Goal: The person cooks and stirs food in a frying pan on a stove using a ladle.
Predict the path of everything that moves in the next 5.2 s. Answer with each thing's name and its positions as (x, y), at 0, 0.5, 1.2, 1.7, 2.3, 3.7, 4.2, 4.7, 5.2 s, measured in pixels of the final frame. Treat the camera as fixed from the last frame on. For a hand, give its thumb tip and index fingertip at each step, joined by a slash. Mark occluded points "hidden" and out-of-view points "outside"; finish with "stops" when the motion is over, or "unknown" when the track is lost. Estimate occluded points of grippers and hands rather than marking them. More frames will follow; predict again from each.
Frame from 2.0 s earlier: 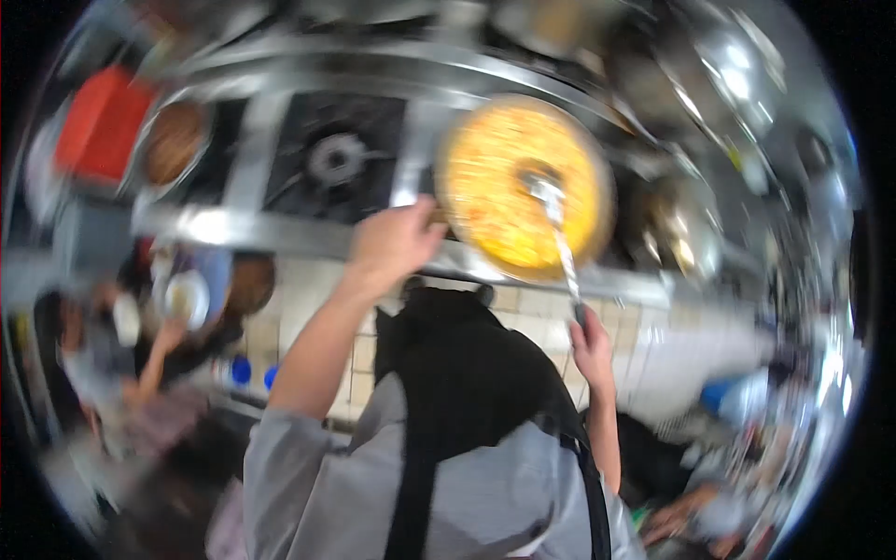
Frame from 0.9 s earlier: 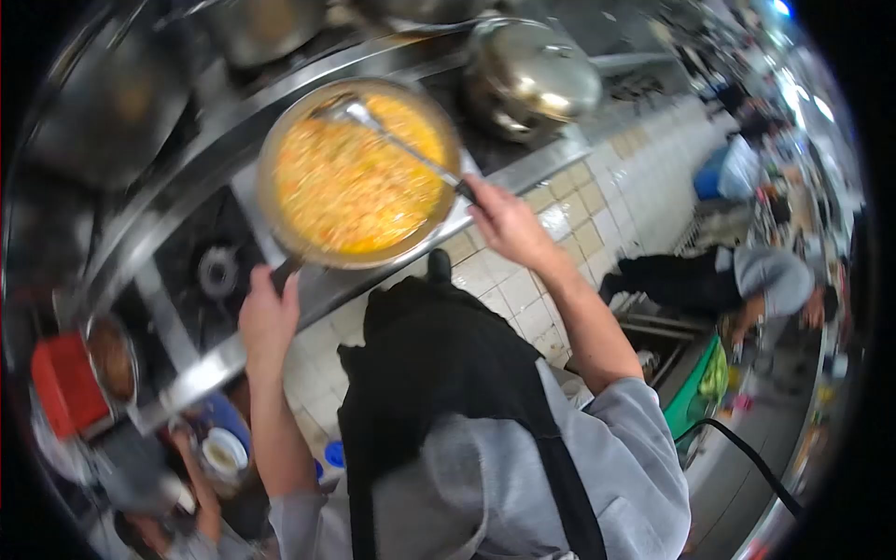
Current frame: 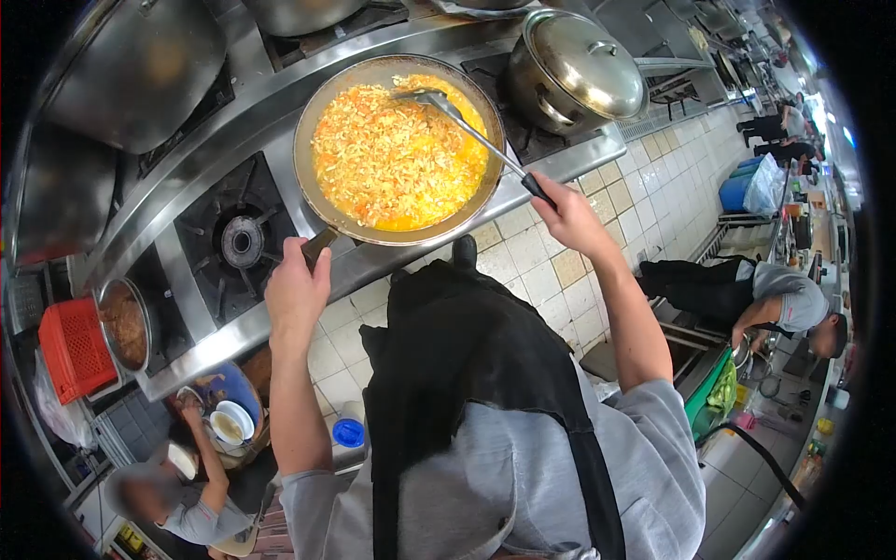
metal ladle with black handle: (479, 136) (494, 144) (430, 204) (542, 207) (498, 218) (420, 197) (440, 234) (474, 230) (421, 173)
left hand: (324, 253)/(302, 245) (323, 253)/(302, 246) (323, 253)/(304, 246) (325, 253)/(305, 245) (326, 256)/(296, 237) (470, 413)/(476, 416) (436, 397)/(433, 401) (428, 432)/(425, 433) (438, 431)/(440, 431)
right hand: (536, 202)/(531, 174) (522, 201)/(527, 177) (525, 240)/(501, 209) (629, 274)/(618, 236) (556, 274)/(554, 254) (512, 210)/(489, 191) (536, 246)/(514, 225) (570, 258)/(552, 233) (499, 191)/(482, 171)

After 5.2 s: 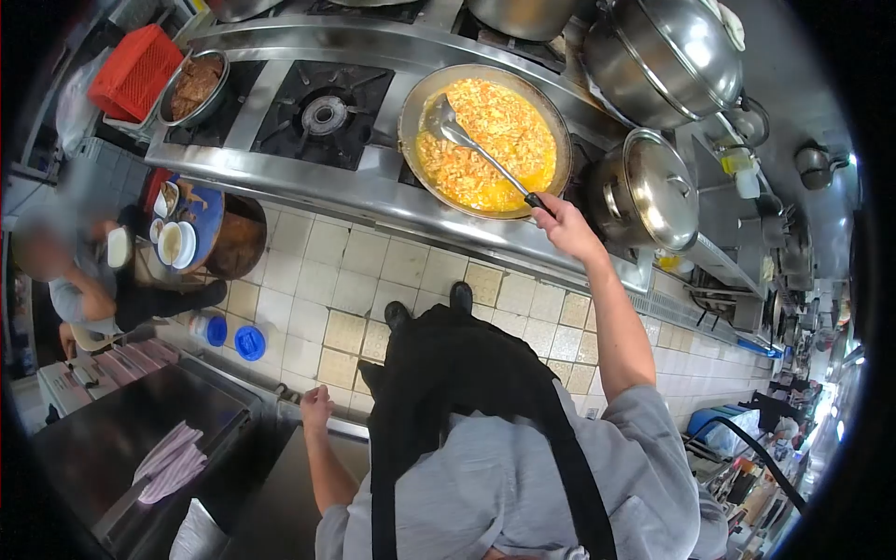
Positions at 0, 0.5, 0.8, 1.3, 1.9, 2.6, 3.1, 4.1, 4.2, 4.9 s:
metal ladle with black handle: (490, 158) (551, 145) (531, 137) (541, 203) (520, 208) stops
left hand: (325, 384)/(325, 389) (352, 391)/(352, 396) (348, 400)/(348, 404) (354, 394)/(353, 397) (340, 371)/(338, 375) (360, 381)/(356, 382) (362, 378)/(358, 381) (358, 378)/(354, 379) stops
right hand: (533, 212)/(532, 193) (572, 192)/(558, 192) (549, 176)/(533, 175) (576, 252)/(561, 257) (545, 259)/(533, 263) (547, 265)/(536, 269) (559, 255)/(536, 264) (532, 286)/(526, 295) (529, 288)/(523, 297) (520, 298)/(520, 311)

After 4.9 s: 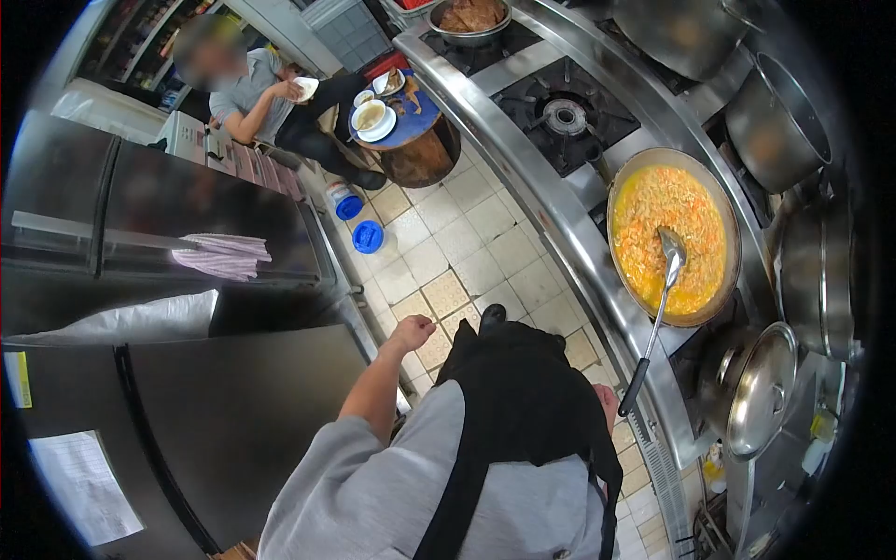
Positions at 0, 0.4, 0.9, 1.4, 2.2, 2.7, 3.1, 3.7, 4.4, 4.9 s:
right hand: (598, 383)/(589, 393) (600, 382)/(592, 387) (600, 384)/(592, 388) (601, 389)/(592, 393) (592, 393)/(587, 400) (593, 402)/(585, 408) (586, 404)/(579, 408) (568, 388)/(563, 393) (552, 387)/(548, 391) (551, 391)/(550, 398)

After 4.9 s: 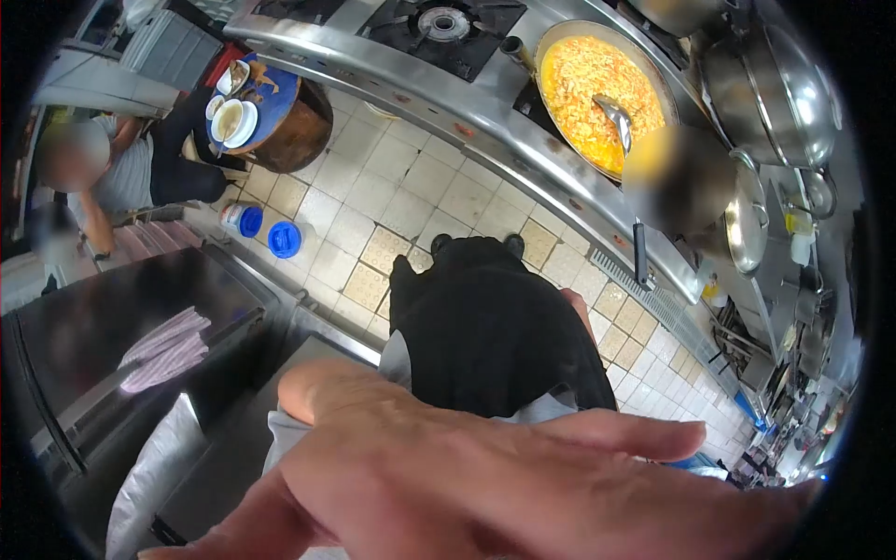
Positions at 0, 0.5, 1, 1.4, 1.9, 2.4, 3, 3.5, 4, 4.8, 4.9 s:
left hand: outside/(660, 503) outside/(595, 542) (213, 542)/(559, 523) (382, 244)/(464, 193) (397, 336)/(387, 333) (387, 283)/(383, 282) (390, 299)/(387, 301) (391, 272)/(385, 269) (421, 253)/(411, 252) (482, 83)/(463, 82) (502, 44)/(486, 44)
right hand: (555, 291)/(555, 299) (551, 292)/(552, 299) (549, 294)/(551, 301) (548, 294)/(550, 300) (546, 292)/(546, 298) (543, 290)/(545, 298) (540, 299)/(542, 299) (543, 305)/(542, 305) (571, 290)/(568, 293) (654, 262)/(646, 256) (654, 249)/(653, 241)

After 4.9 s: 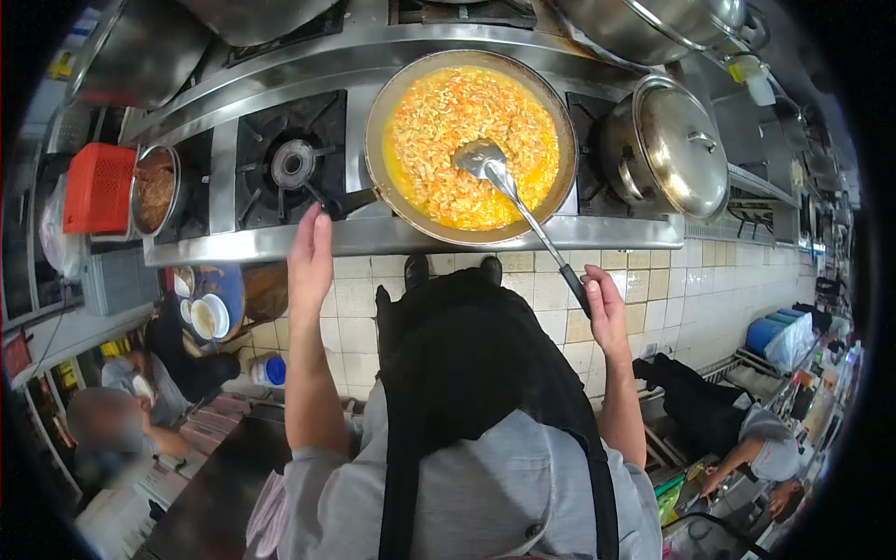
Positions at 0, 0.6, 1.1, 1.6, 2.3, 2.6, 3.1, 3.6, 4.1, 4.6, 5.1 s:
metal ladle with black handle: (533, 223) (522, 234) (545, 280) (499, 208) (520, 225) (525, 181) (507, 154) (546, 167) (551, 172) (444, 164) (496, 251)
left hand: (323, 219)/(319, 209) (367, 203)/(345, 197) (365, 201)/(344, 202) (365, 204)/(346, 207) (360, 198)/(338, 201) (361, 198)/(340, 200) (359, 198)/(337, 201) (360, 198)/(338, 201) (358, 199)/(338, 200) (355, 199)/(338, 201) (366, 207)/(345, 209)
right hand: (589, 284)/(588, 268) (552, 311)/(563, 288) (588, 383)/(601, 347) (510, 279)/(521, 259) (560, 308)/(567, 281) (580, 275)/(586, 244) (547, 226)/(549, 204) (569, 243)/(578, 235) (561, 234)/(567, 225) (500, 239)/(495, 203) (567, 346)/(569, 309)

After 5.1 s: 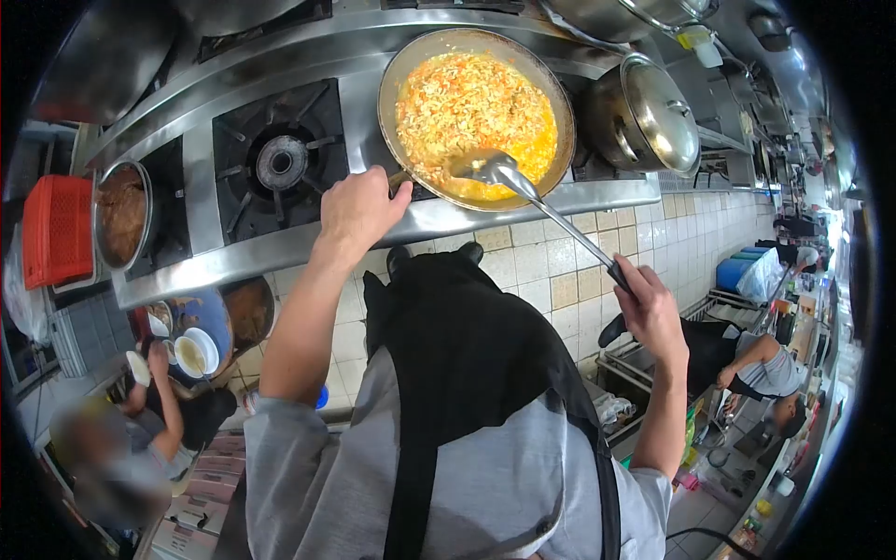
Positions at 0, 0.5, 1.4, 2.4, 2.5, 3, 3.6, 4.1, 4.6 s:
metal ladle with black handle: (553, 214) (558, 224) (538, 236) (531, 221) (529, 221) (525, 221) (520, 210) (536, 193) (508, 138)
large frying pan of food: (477, 119) (474, 115) (457, 117) (457, 116) (460, 116) (485, 112) (487, 114) (479, 117) (476, 118)
right hand: (621, 290)/(619, 257) (605, 292)/(606, 266) (552, 306)/(556, 290) (548, 291)/(549, 280) (546, 291)/(549, 277) (538, 295)/(545, 280) (521, 285)/(522, 273) (555, 277)/(557, 261) (531, 214)/(537, 209)

